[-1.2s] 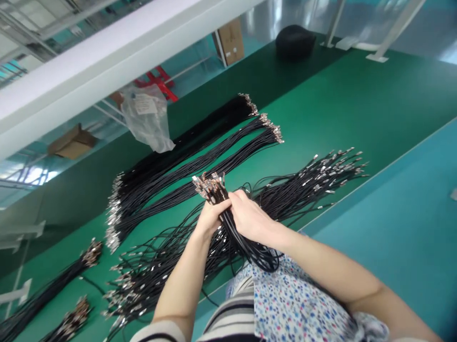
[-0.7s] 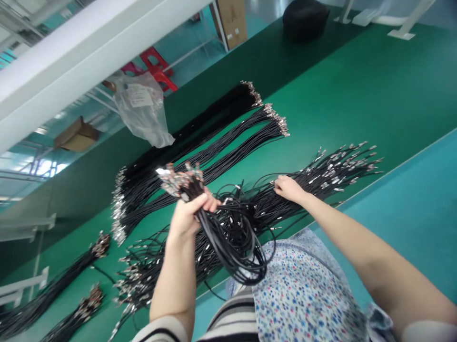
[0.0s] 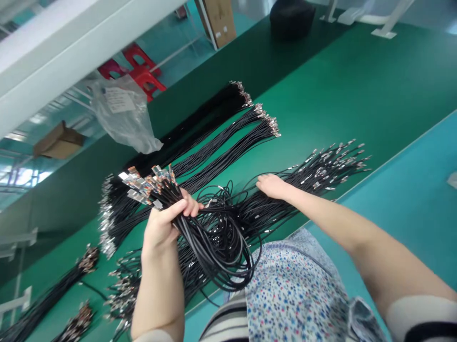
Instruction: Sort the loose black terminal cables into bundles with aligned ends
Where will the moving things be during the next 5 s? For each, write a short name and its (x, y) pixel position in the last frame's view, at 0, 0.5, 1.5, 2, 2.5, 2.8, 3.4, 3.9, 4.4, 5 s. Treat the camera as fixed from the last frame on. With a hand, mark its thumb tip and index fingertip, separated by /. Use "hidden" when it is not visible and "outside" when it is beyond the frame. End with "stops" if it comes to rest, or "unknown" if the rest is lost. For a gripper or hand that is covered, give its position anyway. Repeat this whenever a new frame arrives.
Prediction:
looped bundle of black terminal cables: (191, 233) (202, 232) (221, 215) (223, 226) (221, 226) (214, 224) (214, 225) (246, 214) (229, 216) (230, 211)
small bunch of black terminal cables: hidden hidden (259, 214) (244, 222) (233, 229) hidden hidden hidden hidden hidden
small bunch of black terminal cables: hidden hidden hidden hidden hidden hidden (265, 179) (263, 192) (239, 213) hidden
left hand: (187, 201)/(187, 200) (201, 203)/(201, 203) (224, 188)/(226, 180) (220, 189)/(219, 187) (215, 196)/(213, 198) (209, 195)/(206, 201) (209, 194)/(208, 198) (253, 189)/(251, 184) (228, 190)/(226, 184) (230, 184)/(226, 185)

